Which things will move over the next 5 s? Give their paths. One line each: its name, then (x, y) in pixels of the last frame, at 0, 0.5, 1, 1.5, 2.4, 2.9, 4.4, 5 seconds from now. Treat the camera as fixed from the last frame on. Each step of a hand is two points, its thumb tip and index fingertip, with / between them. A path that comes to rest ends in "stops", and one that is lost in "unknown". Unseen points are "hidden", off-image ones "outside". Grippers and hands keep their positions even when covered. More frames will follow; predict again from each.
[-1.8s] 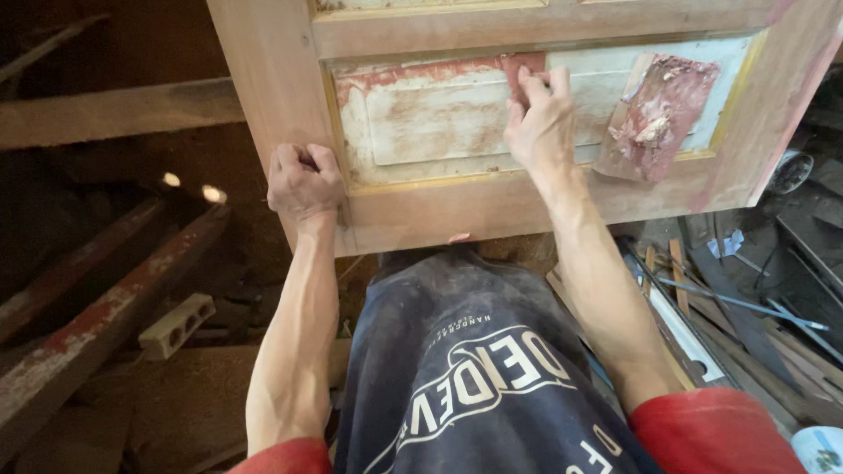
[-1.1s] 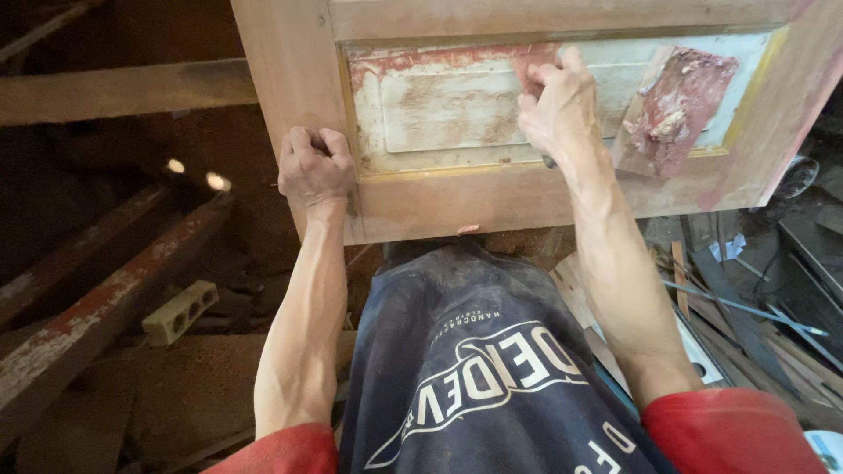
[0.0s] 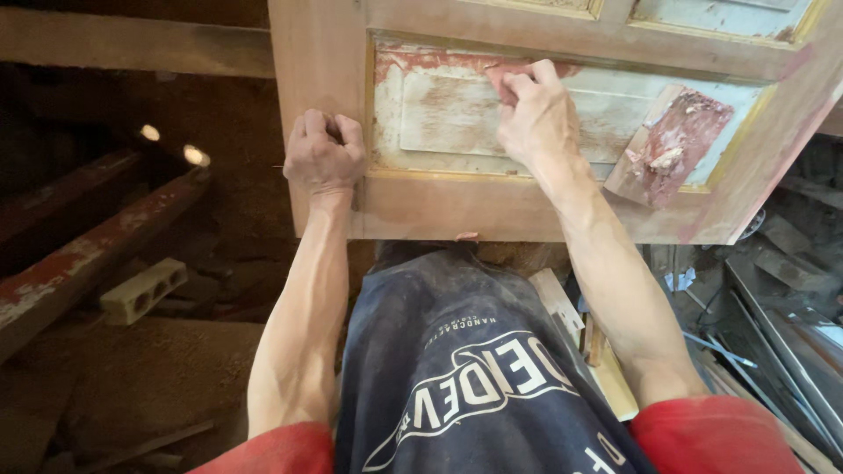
putty knife with pink-coated blade: (504, 84) (589, 93) (530, 78) (549, 98) (556, 91) (558, 94) (451, 78) (411, 80)
right hand: (510, 104)/(509, 83) (594, 116)/(590, 99) (518, 90)/(512, 87) (535, 122)/(547, 88) (546, 116)/(556, 85) (549, 116)/(559, 92) (439, 107)/(449, 79) (409, 104)/(410, 81)

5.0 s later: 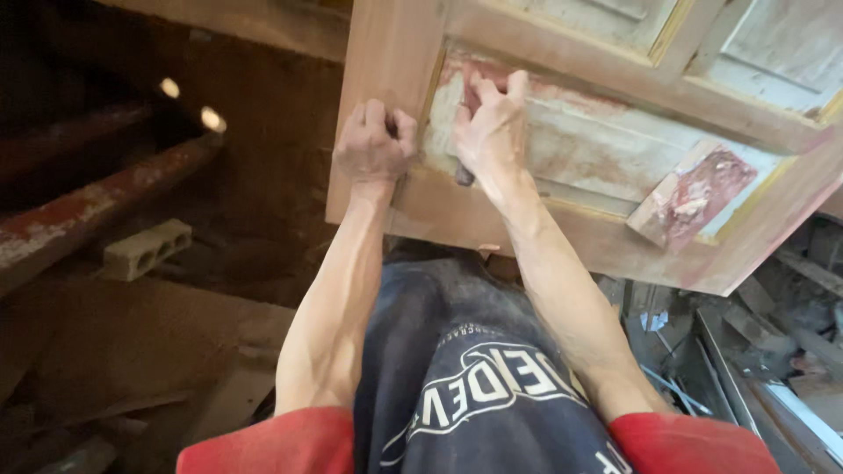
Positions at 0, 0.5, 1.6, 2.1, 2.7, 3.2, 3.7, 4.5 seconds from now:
putty knife with pink-coated blade: (476, 90) (474, 95) (464, 78) (442, 35) (442, 17) (536, 96) (508, 94) (524, 96)
right hand: (468, 111)/(474, 90) (469, 113)/(472, 86) (487, 102)/(479, 94) (458, 61)/(448, 24) (452, 58)/(440, 32) (522, 121)/(531, 89) (497, 125)/(509, 91) (512, 124)/(516, 96)

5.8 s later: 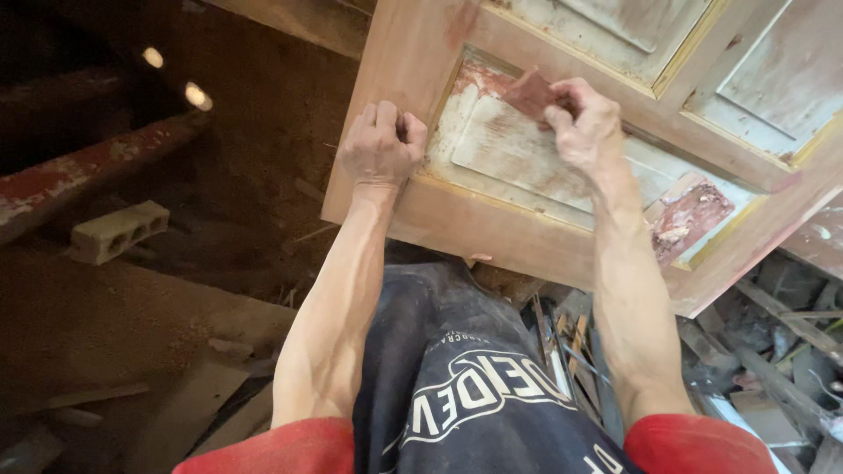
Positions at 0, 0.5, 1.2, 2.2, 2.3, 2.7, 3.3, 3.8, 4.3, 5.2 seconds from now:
putty knife with pink-coated blade: (533, 96) (499, 76) (577, 137) (561, 137) (565, 138) (555, 171) (485, 269) (421, 232) (412, 205) (402, 210)
left hand: (405, 113)/(395, 128) (404, 114)/(395, 129) (405, 111)/(395, 124) (405, 112)/(395, 128) (405, 113)/(394, 128) (402, 111)/(393, 121) (359, 161)/(351, 164) (310, 162)/(306, 162) (314, 165)/(310, 163) (318, 163)/(311, 161)
right hand: (555, 104)/(552, 90) (521, 92)/(515, 75) (561, 164)/(579, 136) (552, 154)/(562, 129) (553, 156)/(561, 133) (545, 187)/(556, 162) (477, 281)/(488, 263) (433, 255)/(420, 236) (440, 244)/(415, 214) (435, 239)/(407, 217)

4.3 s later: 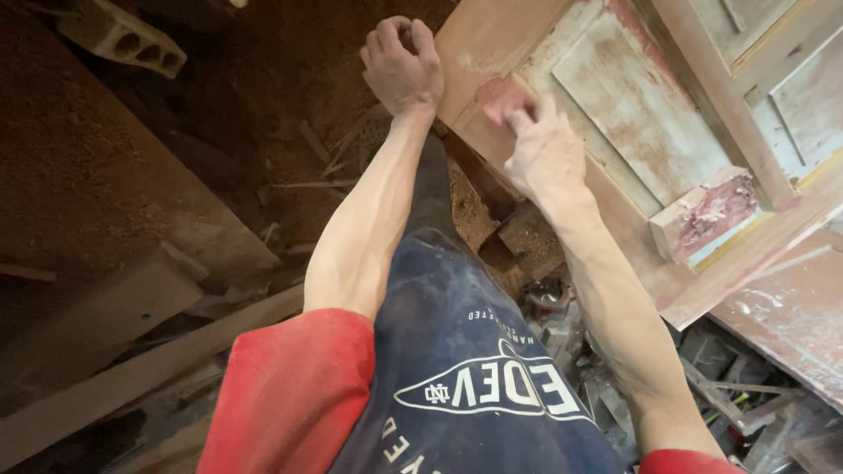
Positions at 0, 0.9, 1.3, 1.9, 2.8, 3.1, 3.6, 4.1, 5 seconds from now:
putty knife with pink-coated blade: (504, 101) (497, 99) (481, 116) (457, 137) (513, 89) (480, 115) (493, 101) (545, 124) (500, 84)
left hand: (416, 24)/(406, 27) (419, 25)/(407, 26) (420, 23)/(399, 18) (421, 38)/(408, 42) (421, 25)/(412, 22) (422, 25)/(413, 24) (422, 29)/(410, 26) (428, 13)/(418, 11) (422, 24)/(411, 23)
right hand: (518, 154)/(503, 113) (521, 141)/(498, 109) (493, 151)/(481, 111) (457, 160)/(453, 134) (505, 120)/(503, 97) (469, 151)/(469, 126) (462, 144)/(466, 129) (535, 143)/(540, 118) (488, 108)/(491, 92)

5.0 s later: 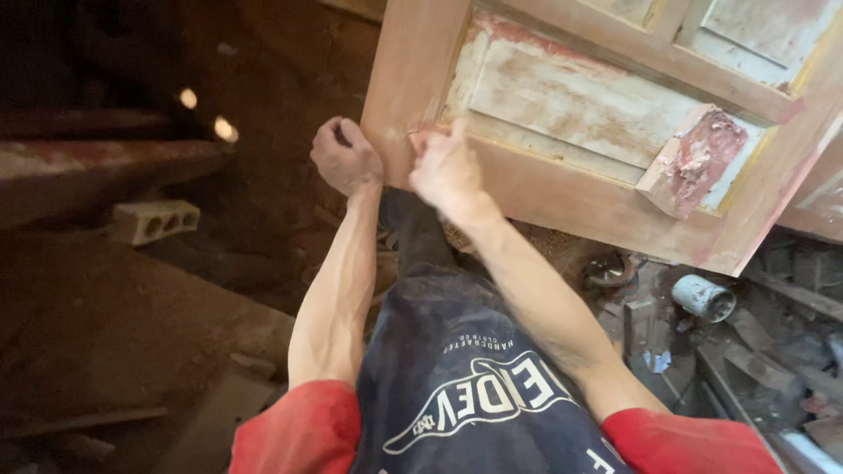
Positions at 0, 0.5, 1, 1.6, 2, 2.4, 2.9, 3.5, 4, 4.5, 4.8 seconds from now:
putty knife with pink-coated blade: (424, 142) (503, 87) (490, 39) (495, 32) (524, 52) (551, 60) (578, 66) (608, 86) (556, 51) (601, 212) (646, 261)
left hand: (347, 122)/(341, 123) (355, 119)/(340, 117) (358, 114)/(344, 109) (360, 112)/(344, 107) (359, 115)/(342, 111) (357, 115)/(342, 112) (358, 111)/(344, 107) (365, 110)/(349, 102) (360, 113)/(341, 106) (360, 105)/(340, 105) (516, 171)/(515, 151)
right hand: (422, 165)/(421, 151) (494, 105)/(503, 80) (486, 50)/(492, 30) (487, 37)/(492, 40) (514, 56)/(520, 49) (537, 62)/(544, 61) (566, 62)/(571, 67) (604, 80)/(603, 85) (558, 55)/(559, 64) (599, 224)/(589, 201) (624, 270)/(648, 262)

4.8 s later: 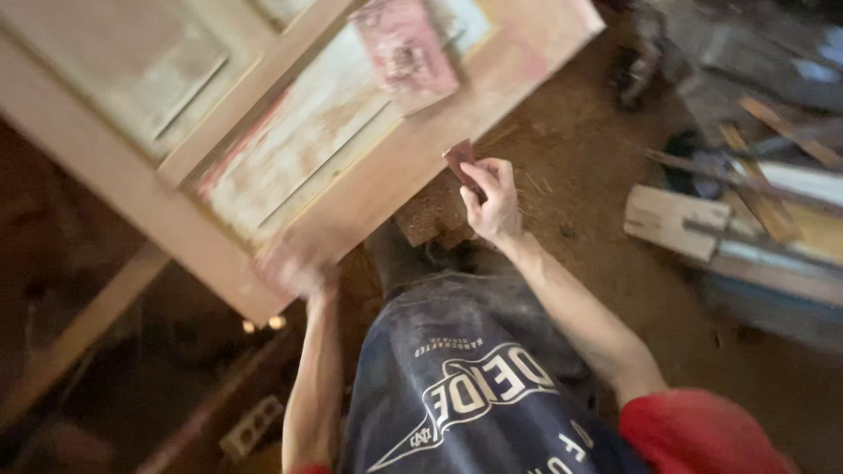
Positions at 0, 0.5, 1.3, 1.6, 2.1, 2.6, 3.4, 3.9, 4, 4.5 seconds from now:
putty knife with pink-coated blade: (464, 163) (433, 179) (420, 193) (454, 195) (437, 180) (363, 199) (244, 157) stops
left hand: (311, 233)/(295, 225) (345, 192)/(329, 180) (341, 193)/(327, 183) (340, 193)/(328, 181) (340, 193)/(328, 182) (329, 202)/(322, 194) (259, 200)/(261, 201) stops
right hand: (461, 187)/(461, 164) (442, 195)/(430, 180) (425, 199)/(428, 199) (461, 203)/(464, 197) (441, 195)/(438, 176) (367, 215)/(366, 202) (256, 174)/(243, 153) (250, 171)/(245, 161) stops

